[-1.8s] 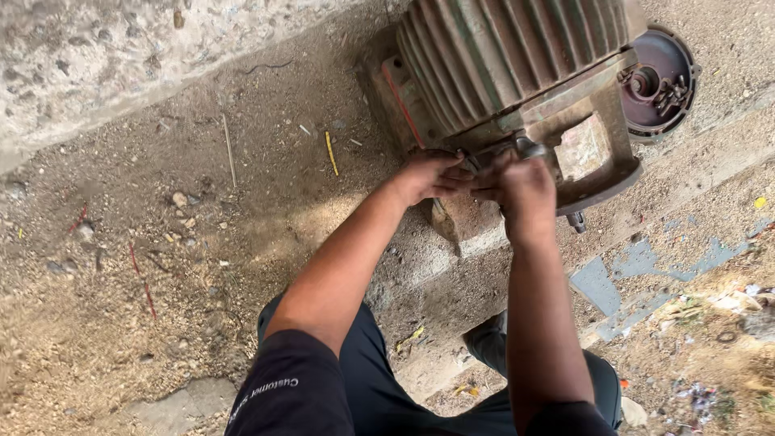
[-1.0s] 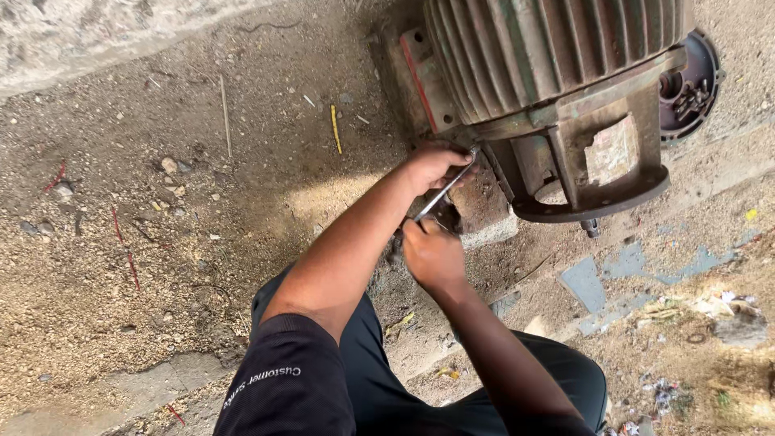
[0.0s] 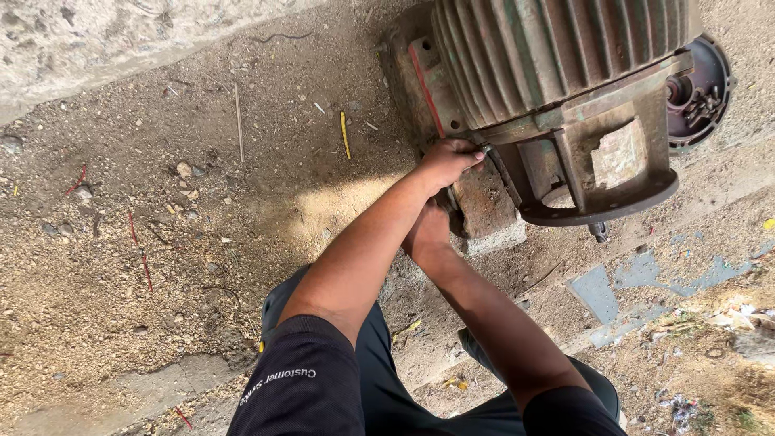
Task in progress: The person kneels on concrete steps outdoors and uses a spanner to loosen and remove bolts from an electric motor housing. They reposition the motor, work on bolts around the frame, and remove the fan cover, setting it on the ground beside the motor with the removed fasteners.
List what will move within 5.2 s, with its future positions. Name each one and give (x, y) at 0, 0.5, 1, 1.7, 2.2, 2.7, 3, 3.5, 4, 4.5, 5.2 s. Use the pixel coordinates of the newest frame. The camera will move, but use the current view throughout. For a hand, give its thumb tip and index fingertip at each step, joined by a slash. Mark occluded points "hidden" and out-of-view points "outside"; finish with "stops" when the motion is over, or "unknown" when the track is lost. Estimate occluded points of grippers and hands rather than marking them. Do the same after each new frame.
silver ring spanner: (453, 177) (437, 177) (536, 146) (573, 146) (579, 163) (474, 205) (458, 181) (449, 178) (444, 176) (441, 174) (566, 145)
left hand: (491, 152)/(491, 156) (470, 150)/(481, 144) (480, 148)/(495, 156) (514, 139)/(521, 146) (515, 144)/(525, 149) (514, 158)/(520, 165) (502, 157)/(503, 154) (488, 160)/(490, 147) (500, 158)/(485, 152) (500, 160)/(480, 149) (492, 140)/(500, 143)
right hand: (401, 219)/(412, 212) (396, 211)/(403, 195) (564, 142)/(560, 147) (620, 145)/(630, 139) (630, 176)/(648, 171) (461, 240)/(462, 228) (409, 221)/(418, 200) (434, 163)/(417, 172) (419, 156)/(414, 162) (393, 185)/(391, 185) (654, 129)/(634, 147)

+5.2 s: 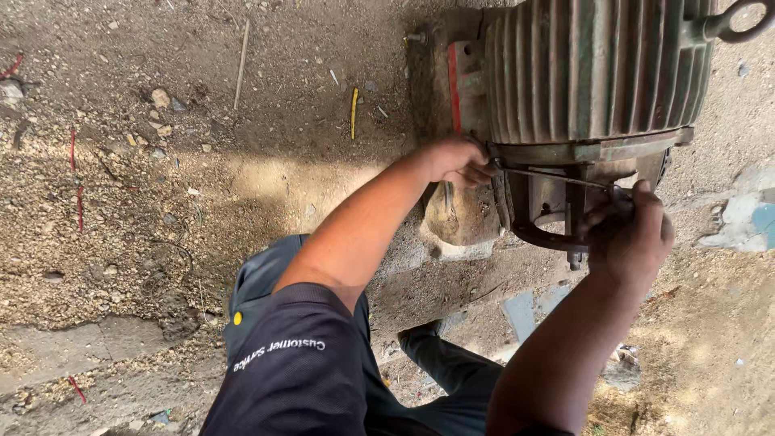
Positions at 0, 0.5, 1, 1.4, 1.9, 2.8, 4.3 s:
silver ring spanner: (559, 178) (556, 187) (449, 211) (445, 189) (441, 180) (442, 175) (432, 180)
left hand: (488, 157)/(492, 162) (500, 175)/(501, 179) (486, 173)/(490, 182) (495, 176)/(491, 175) (491, 172)/(486, 170) (492, 173)/(487, 170) (457, 183)/(458, 180)
right hand: (649, 184)/(626, 194) (606, 184)/(612, 204) (396, 257)/(408, 244) (365, 210)/(370, 196) (357, 198)/(370, 186) (364, 203)/(376, 191) (377, 199)/(381, 184)

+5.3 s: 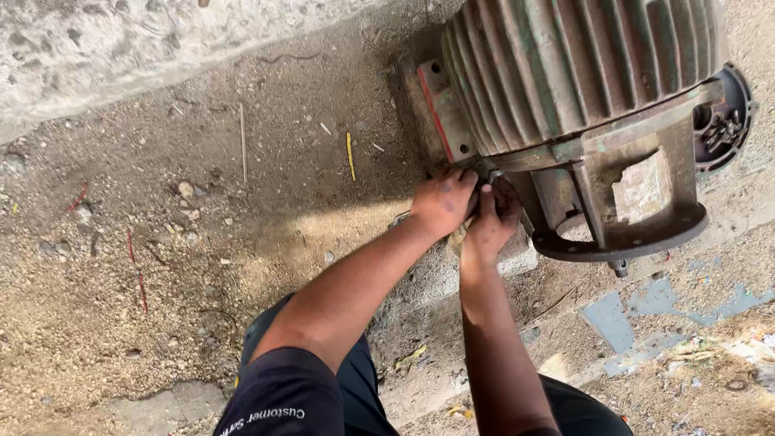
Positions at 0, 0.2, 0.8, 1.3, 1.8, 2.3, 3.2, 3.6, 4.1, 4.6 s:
silver ring spanner: (448, 197) (450, 196) (441, 209) (565, 180) (540, 214) (459, 228) (437, 203) (453, 198) (454, 196) (508, 196)
left hand: (473, 193)/(467, 182) (459, 201)/(450, 189) (427, 223)/(419, 214) (554, 177)/(559, 157) (519, 210)/(508, 204) (455, 194)/(454, 199) (455, 198)/(457, 185) (460, 203)/(453, 187) (447, 189)/(445, 174) (492, 183)/(503, 176)
right hand: (490, 186)/(496, 175) (487, 186)/(493, 176) (482, 188)/(487, 177) (577, 170)/(618, 158) (563, 228)/(573, 204) (455, 240)/(468, 230) (409, 195)/(394, 194) (406, 204)/(413, 178) (413, 198)/(423, 186) (502, 232)/(525, 186)

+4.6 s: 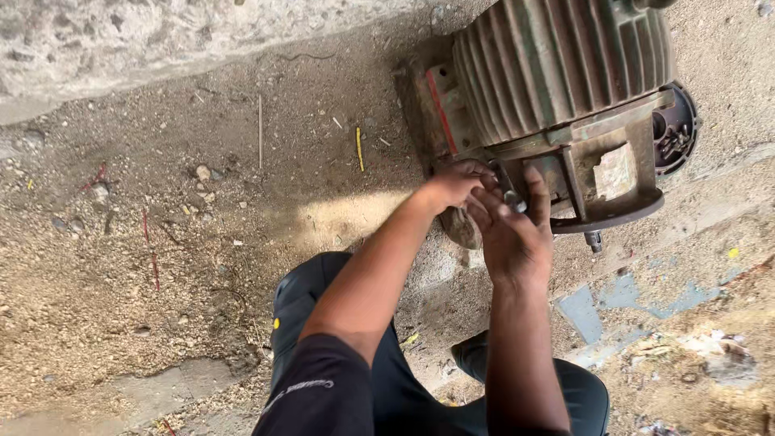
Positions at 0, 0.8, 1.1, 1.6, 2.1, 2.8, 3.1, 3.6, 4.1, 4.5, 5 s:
silver ring spanner: (503, 184) (560, 193) (472, 230) (463, 191) (455, 190) (453, 191) (453, 192) (454, 190) (454, 199) (553, 166) (551, 202)
left hand: (485, 177)/(495, 172) (513, 168)/(519, 171) (505, 182)/(504, 188) (470, 194)/(473, 180) (464, 198)/(467, 181) (464, 195)/(467, 176) (471, 194)/(473, 179) (471, 192)/(473, 181) (468, 172)/(465, 175) (493, 169)/(499, 172) (511, 172)/(517, 184)
right hand: (505, 206)/(523, 169) (601, 205)/(613, 193) (456, 278)/(460, 253) (394, 221)/(398, 207) (398, 219)/(402, 205) (408, 207)/(412, 193) (406, 211)/(409, 197) (397, 213)/(398, 198) (429, 209)/(436, 189) (608, 161)/(622, 156) (575, 219)/(584, 209)

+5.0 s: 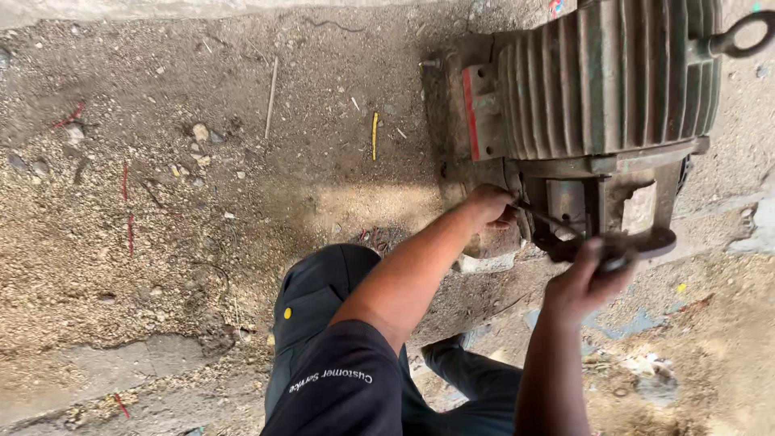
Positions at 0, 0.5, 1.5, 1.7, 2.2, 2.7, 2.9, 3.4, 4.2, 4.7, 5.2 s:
silver ring spanner: (557, 223) (466, 216) (462, 198) (458, 191) (473, 195) (581, 187) (580, 190) (463, 227) (454, 191) stops
left hand: (519, 186)/(522, 199) (519, 193)/(515, 186) (509, 191)/(502, 187) (505, 186)/(500, 181) (517, 179)/(505, 180) (514, 175)/(514, 181) (523, 175)/(527, 178) (510, 197)/(507, 203) (489, 186)/(497, 172) (494, 193)/(492, 184) (490, 192)/(490, 182)
right hand: (584, 245)/(595, 237) (412, 244)/(421, 239) (403, 210)/(407, 204) (393, 206)/(405, 197) (411, 233)/(415, 223) (652, 202)/(653, 207) (642, 210)/(646, 217) (422, 278)/(427, 262) (393, 207)/(402, 201) (391, 218)/(400, 211) (392, 215)/(399, 210)

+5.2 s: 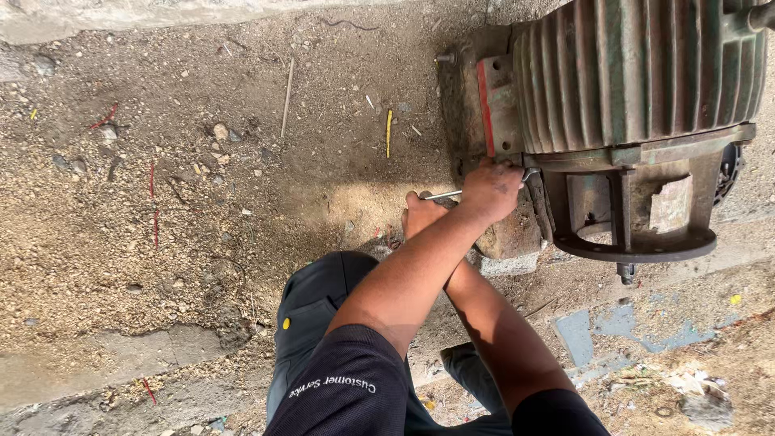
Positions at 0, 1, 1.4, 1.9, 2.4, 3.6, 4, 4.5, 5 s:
silver ring spanner: (470, 190) (601, 186) (592, 192) (532, 298) (669, 279) (646, 200) (686, 188) (670, 163) (681, 190)
left hand: (510, 191)/(511, 180) (524, 173)/(502, 185) (541, 180)/(545, 194) (558, 227)/(560, 235) (707, 47)/outside (681, 72)/(694, 8) (685, 71)/(694, 7) (674, 64)/(681, 3) (670, 60)/(673, 5)
right hand: (408, 215)/(415, 209) (671, 201)/(683, 200) (633, 209)/(638, 206) (536, 306)/(558, 286) (673, 252)/(687, 246) (664, 186)/(679, 172) (698, 182)/(723, 167) (691, 129)/(682, 145) (715, 159)/(706, 171)

